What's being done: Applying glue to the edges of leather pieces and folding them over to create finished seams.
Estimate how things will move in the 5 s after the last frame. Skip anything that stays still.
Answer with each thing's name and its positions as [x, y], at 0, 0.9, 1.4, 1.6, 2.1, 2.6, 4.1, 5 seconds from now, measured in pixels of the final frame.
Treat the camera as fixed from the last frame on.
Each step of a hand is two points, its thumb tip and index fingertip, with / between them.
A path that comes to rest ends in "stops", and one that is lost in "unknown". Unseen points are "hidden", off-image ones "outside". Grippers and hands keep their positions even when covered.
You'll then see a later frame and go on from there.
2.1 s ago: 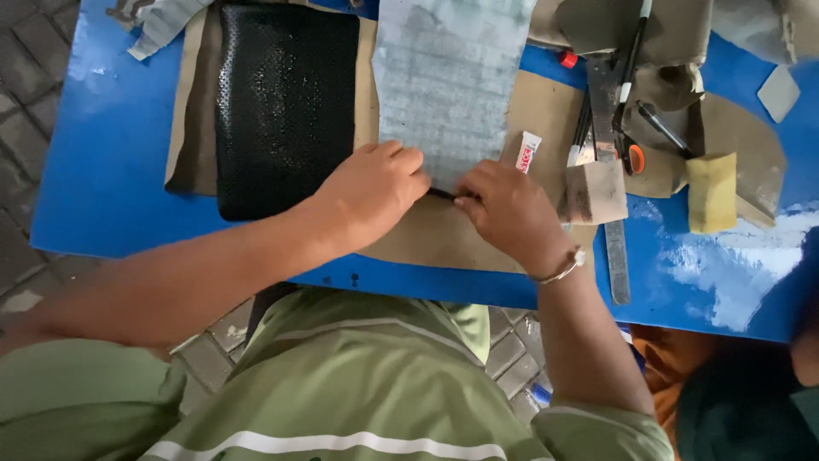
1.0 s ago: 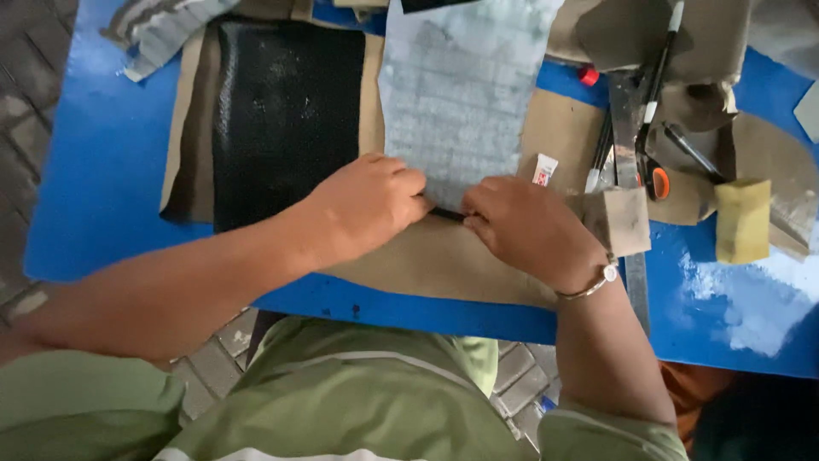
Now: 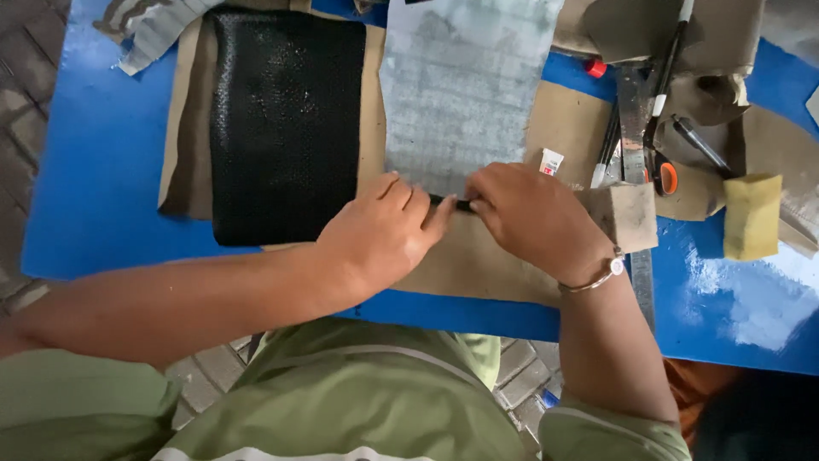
small white glue tube: [550, 164] [550, 164] [550, 164] [550, 164] [548, 151] [432, 172] [482, 176] [430, 170]
left hand: [431, 215]/[433, 211] [437, 246]/[431, 206] [467, 274]/[453, 210] [470, 284]/[460, 203] [472, 286]/[464, 207] [463, 295]/[452, 222] [468, 295]/[459, 210] [466, 294]/[453, 223]
right hand: [477, 201]/[494, 209] [461, 212]/[473, 210] [465, 212]/[469, 212] [482, 204]/[485, 204] [544, 172]/[559, 124] [422, 181]/[411, 161] [476, 183]/[466, 178] [420, 176]/[408, 159]

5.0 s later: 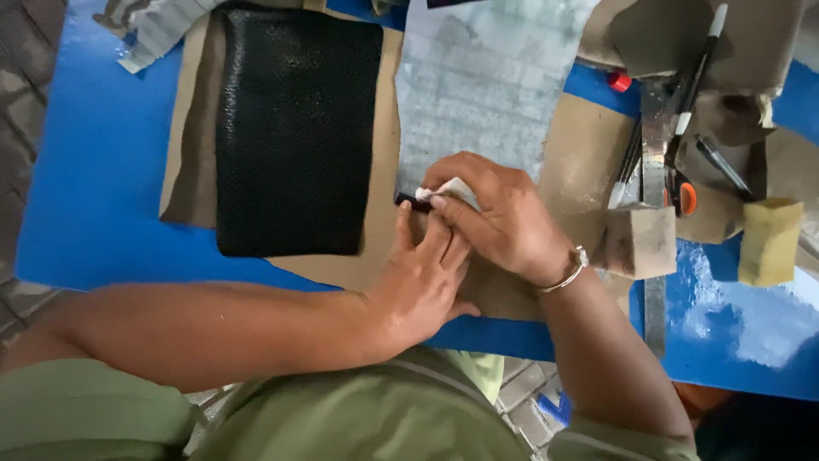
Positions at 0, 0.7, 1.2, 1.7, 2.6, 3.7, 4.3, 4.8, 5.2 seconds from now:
small white glue tube: [448, 191] [506, 196] [571, 169] [560, 165] [560, 165] [501, 158] [445, 175] [492, 178] [512, 185]
left hand: [476, 314]/[466, 240] [476, 312]/[472, 227] [481, 314]/[474, 223] [431, 220]/[435, 236] [450, 210]/[442, 224] [484, 291]/[481, 214] [480, 286]/[469, 225] [478, 288]/[472, 218] [477, 288]/[483, 211]
right hand: [437, 197]/[426, 178] [502, 206]/[491, 193] [566, 190]/[569, 151] [487, 233]/[493, 223] [511, 211]/[507, 218] [487, 169]/[517, 151] [423, 176]/[428, 163] [479, 180]/[478, 179] [493, 185]/[495, 184]

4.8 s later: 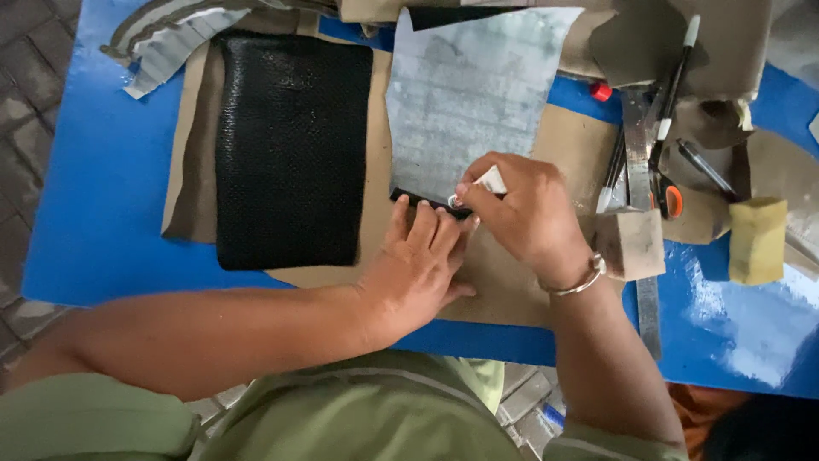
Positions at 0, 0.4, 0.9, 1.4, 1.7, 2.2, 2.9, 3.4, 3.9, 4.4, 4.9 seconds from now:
small white glue tube: [481, 186] [500, 193] [463, 191] [454, 189] [506, 186] [480, 190] [450, 181] [528, 187] [580, 158] stops
left hand: [473, 294]/[465, 225] [473, 294]/[475, 218] [476, 301]/[460, 229] [474, 299]/[460, 231] [471, 299]/[472, 218] [473, 297]/[462, 225] [473, 296]/[462, 232] [472, 298]/[474, 220] [462, 278]/[478, 209] [445, 213]/[424, 219] [436, 194]/[428, 208]
right hand: [468, 188]/[468, 187] [483, 192]/[484, 191] [451, 193]/[446, 185] [438, 192]/[439, 184] [491, 192]/[496, 190] [461, 193]/[456, 186] [431, 184]/[429, 175] [501, 190]/[501, 186] [567, 154]/[644, 107] [485, 226]/[495, 217] [495, 209]/[500, 206]

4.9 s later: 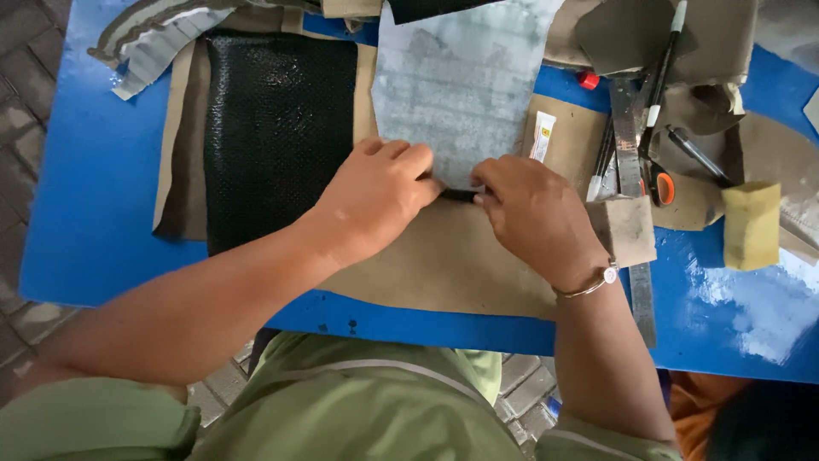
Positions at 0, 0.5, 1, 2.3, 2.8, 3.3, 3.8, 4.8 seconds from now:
small white glue tube: [541, 138] [541, 138] [541, 138] [419, 147] [456, 155] [505, 154] [471, 154] [530, 155]
left hand: [423, 186]/[415, 199] [464, 265]/[463, 200] [473, 279]/[459, 195] [472, 284]/[453, 218] [469, 283]/[455, 200] stops
right hand: [481, 199]/[486, 195] [485, 189]/[489, 193] [503, 156]/[505, 159] [421, 162]/[424, 146] [458, 172]/[453, 160] [506, 162]/[499, 167] [466, 168]/[457, 159] [530, 166]/[521, 155]

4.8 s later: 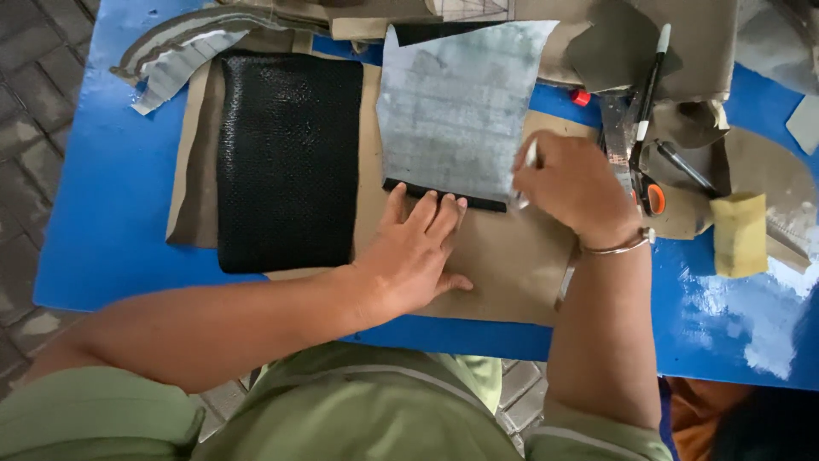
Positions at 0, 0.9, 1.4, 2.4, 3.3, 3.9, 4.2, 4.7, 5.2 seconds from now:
small white glue tube: [527, 166] [574, 157] [574, 157] [451, 146] [495, 150] [449, 158] [444, 149] [465, 150] [549, 155]
left hand: [469, 287]/[459, 207] [462, 268]/[458, 191] [468, 274]/[463, 193] [473, 274]/[458, 197] [469, 275]/[460, 199] [470, 273]/[453, 209] stops
right hand: [527, 178]/[518, 167] [478, 194]/[485, 190] [481, 187]/[485, 182] [452, 157]/[442, 137] [482, 163]/[478, 153] [441, 162]/[432, 152] [435, 159]/[427, 143] [457, 160]/[451, 145] [555, 151]/[568, 115]

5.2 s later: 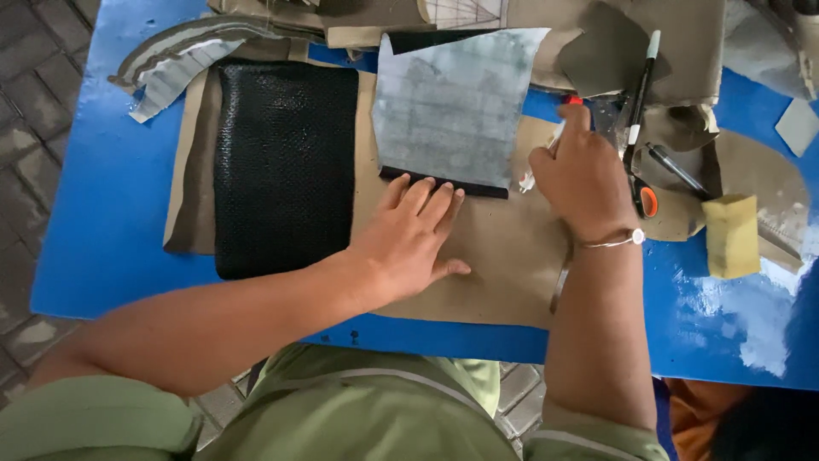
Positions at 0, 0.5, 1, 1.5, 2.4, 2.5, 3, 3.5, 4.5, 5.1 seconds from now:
small white glue tube: [543, 159] [549, 145] [549, 145] [515, 143] [440, 138] [426, 140] [421, 141] [479, 147] [572, 160] [572, 160]
left hand: [467, 271]/[456, 198] [465, 265]/[458, 189] [462, 251]/[450, 179] [467, 251]/[454, 176] [458, 248]/[444, 188] [462, 246]/[444, 187] [461, 246]/[444, 188] [449, 251]/[453, 175] [417, 184]/[447, 170] [414, 182]/[439, 168]
right hand: [548, 155]/[560, 119] [468, 197]/[477, 179] [470, 175]/[481, 174] [506, 134]/[503, 137] [436, 148]/[445, 130] [428, 152]/[429, 132] [423, 149]/[420, 129] [479, 160]/[481, 145] [562, 143]/[601, 103] [478, 179]/[482, 167]

